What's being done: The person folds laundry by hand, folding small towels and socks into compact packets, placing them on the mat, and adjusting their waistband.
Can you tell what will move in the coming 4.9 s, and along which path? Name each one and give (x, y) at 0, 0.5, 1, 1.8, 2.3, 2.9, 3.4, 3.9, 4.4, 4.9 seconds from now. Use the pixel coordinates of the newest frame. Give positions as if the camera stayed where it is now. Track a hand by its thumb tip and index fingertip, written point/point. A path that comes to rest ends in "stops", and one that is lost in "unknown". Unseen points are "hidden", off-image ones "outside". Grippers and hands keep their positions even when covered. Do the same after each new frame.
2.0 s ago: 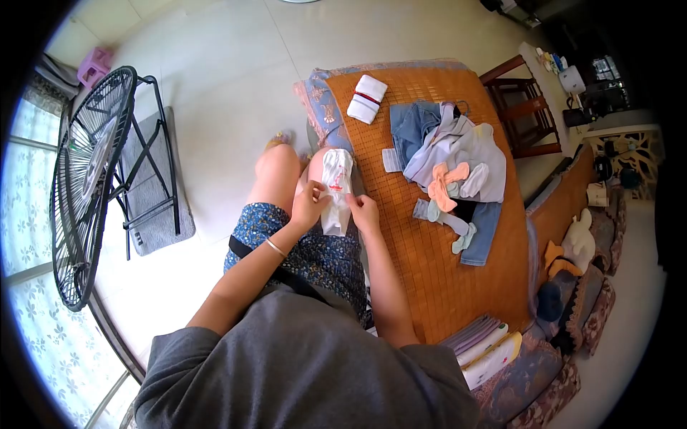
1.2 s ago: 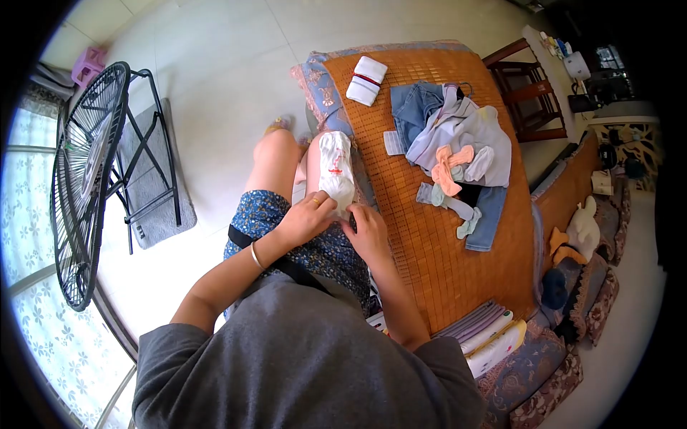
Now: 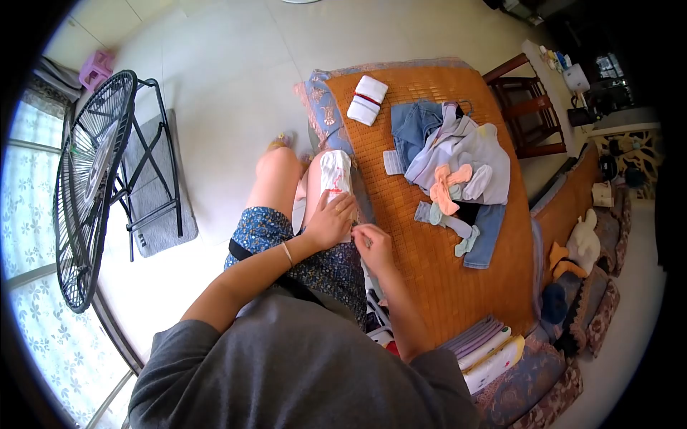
left hand: (349, 220)/(353, 205) (350, 221)/(350, 209) (351, 224)/(350, 208) (352, 225)/(355, 204) (340, 172)/(330, 148) (324, 152)/(318, 147) (326, 152)/(324, 146) (325, 165)/(311, 159) (320, 170)/(311, 160) (325, 151)/(316, 148)
right hand: (356, 233)/(357, 230) (321, 165)/(328, 145) (317, 162)/(325, 144) (339, 129)/(331, 145) (365, 160)/(359, 162) (354, 154)/(348, 160) (354, 158)/(349, 160) (350, 170)/(342, 176) (355, 179)/(353, 176) (350, 152)/(350, 162)

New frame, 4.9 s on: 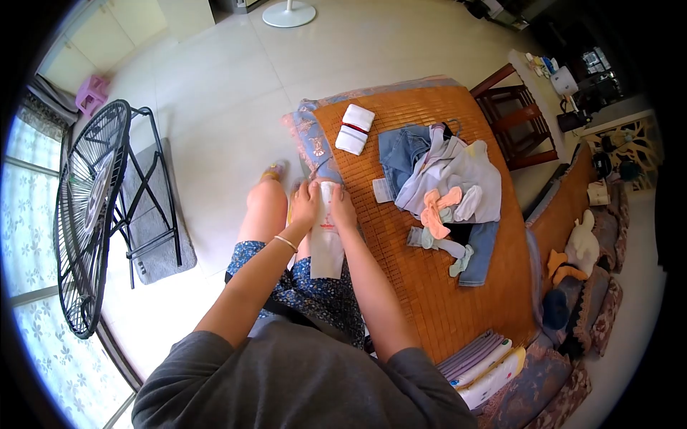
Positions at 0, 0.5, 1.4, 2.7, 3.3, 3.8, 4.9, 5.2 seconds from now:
white sock with red print: (326, 228) (328, 228) (333, 232) (324, 247) stops
white sock with red print: (469, 203) (469, 203) (469, 203) (495, 210) (341, 210) (287, 197) (312, 208) (317, 196)
left hand: (315, 184)/(306, 181) (310, 186)/(309, 181) (350, 226)/(344, 203) (336, 212)/(334, 193) (334, 222)/(326, 179) (252, 155)/(278, 157) (301, 184)/(306, 193) (305, 186)/(300, 174)
right hand: (338, 184)/(340, 193) (344, 188)/(340, 190) (344, 193)/(336, 192) (508, 211)/(503, 206) (367, 217)/(375, 207) (324, 249)/(327, 244) (335, 176)/(325, 166) (324, 180)/(323, 175)

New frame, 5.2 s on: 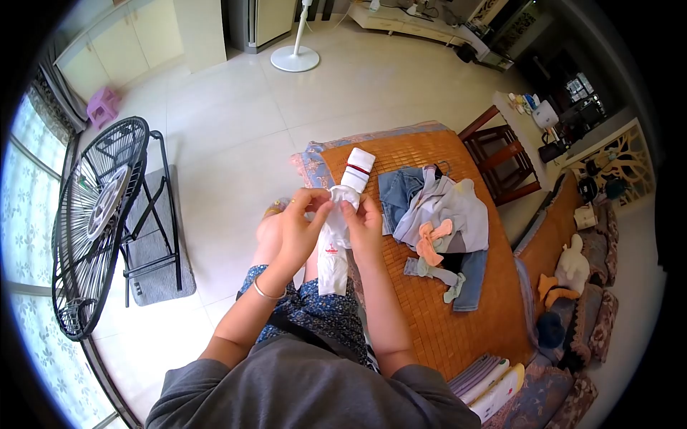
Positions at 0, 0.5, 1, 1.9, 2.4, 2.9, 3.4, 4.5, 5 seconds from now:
white sock with red print: (337, 217) (336, 220) (342, 225) (334, 228) (340, 219) (346, 220) (340, 205) (333, 247) (334, 249)
left hand: (329, 207)/(326, 196) (327, 203)/(323, 201) (328, 202)/(325, 206) (321, 193)/(318, 193) (323, 199)/(326, 202) (334, 195)/(335, 194) (333, 205)/(337, 197) (314, 246)/(319, 237) (326, 329)/(328, 325)
right hand: (345, 201)/(344, 198) (349, 206)/(351, 202) (366, 205)/(363, 205) (367, 194)/(361, 194) (361, 195)/(356, 195) (381, 197)/(374, 196) (365, 200)/(359, 185) (343, 233)/(342, 239) (342, 241)/(346, 241)

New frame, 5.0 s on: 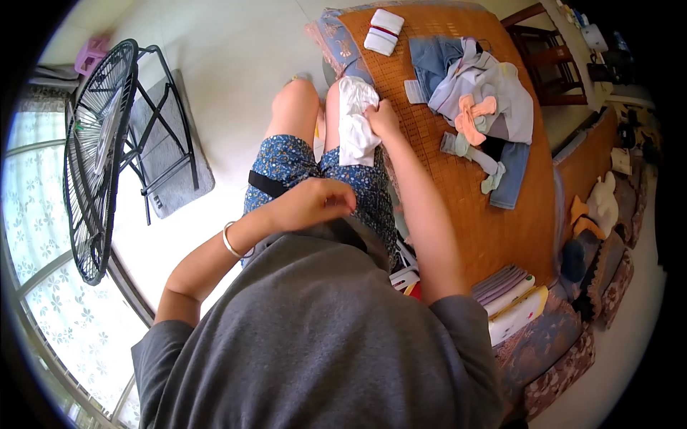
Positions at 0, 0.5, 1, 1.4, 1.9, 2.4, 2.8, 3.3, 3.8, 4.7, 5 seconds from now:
left hand: (346, 208)/(350, 202) (321, 272)/(337, 272) (290, 253)/(301, 251) (323, 259)/(325, 251) (323, 260)/(324, 252) (322, 251)/(329, 246) (309, 248)/(315, 243) (302, 252)/(299, 245) (296, 237)/(292, 231) (310, 249)/(311, 243) (308, 248)/(306, 242)
right hand: (367, 105)/(372, 106) (358, 238)/(342, 232) (367, 268)/(369, 261) (376, 275)/(367, 262) (372, 268)/(367, 260) (372, 267)/(366, 260) (362, 264)/(359, 258) (361, 263)/(355, 257) (375, 263)/(369, 255) (365, 259)/(357, 253) (368, 258)/(359, 253)

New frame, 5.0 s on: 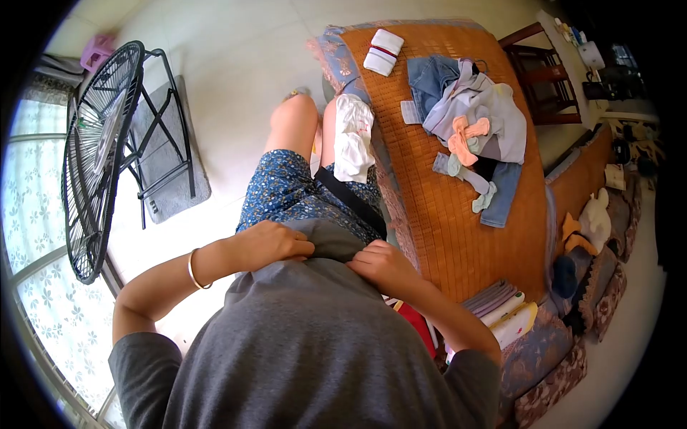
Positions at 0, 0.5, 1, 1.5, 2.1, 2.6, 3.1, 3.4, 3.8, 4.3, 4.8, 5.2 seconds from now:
white sock with red print: (354, 135) (354, 135) (357, 134) (366, 111) (361, 105) (369, 93) (363, 86) (359, 87) (351, 87) (357, 99) (355, 100) (350, 102)
left hand: (301, 261)/(300, 255) (337, 150)/(333, 142) (353, 158)/(344, 141) (350, 99)/(346, 83) (360, 84)/(341, 81) (372, 107)/(367, 92) (340, 86)/(342, 95) (335, 78)/(339, 85) (340, 90)/(341, 100) (338, 86)/(338, 94) (345, 90)/(350, 96) (325, 90)/(328, 91)
right hand: (358, 273)/(350, 268) (387, 131)/(387, 137) (369, 109)/(373, 118) (383, 97)/(390, 97) (389, 81)/(387, 78) (403, 75)/(400, 71) (379, 89)/(378, 97) (380, 83)/(382, 89) (365, 97)/(368, 105) (384, 84)/(378, 91) (375, 92)/(371, 102) (381, 88)/(381, 94)

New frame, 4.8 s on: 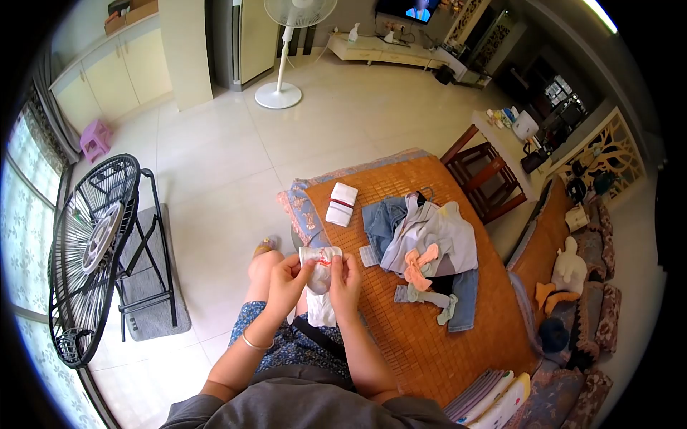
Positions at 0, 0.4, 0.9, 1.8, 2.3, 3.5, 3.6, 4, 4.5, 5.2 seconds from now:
white sock with red print: (320, 266) (316, 266) (318, 272) (326, 272) (326, 269) (317, 261) (317, 258) (335, 225) (323, 282) (329, 281)
left hand: (312, 260)/(316, 263) (297, 256)/(299, 256) (304, 255)/(308, 265) (309, 263)/(315, 258) (313, 260)/(314, 255) (304, 254)/(302, 258) (306, 252)/(306, 257) (325, 220)/(326, 220) (316, 298)/(313, 295) (320, 300)/(313, 302)
right hand: (334, 258)/(332, 265) (338, 254)/(339, 258) (336, 253)/(336, 255) (346, 250)/(336, 258) (347, 245)/(341, 251) (337, 252)/(332, 257) (336, 250)/(333, 255) (351, 222)/(348, 224) (334, 297)/(334, 302) (337, 253)/(339, 256)

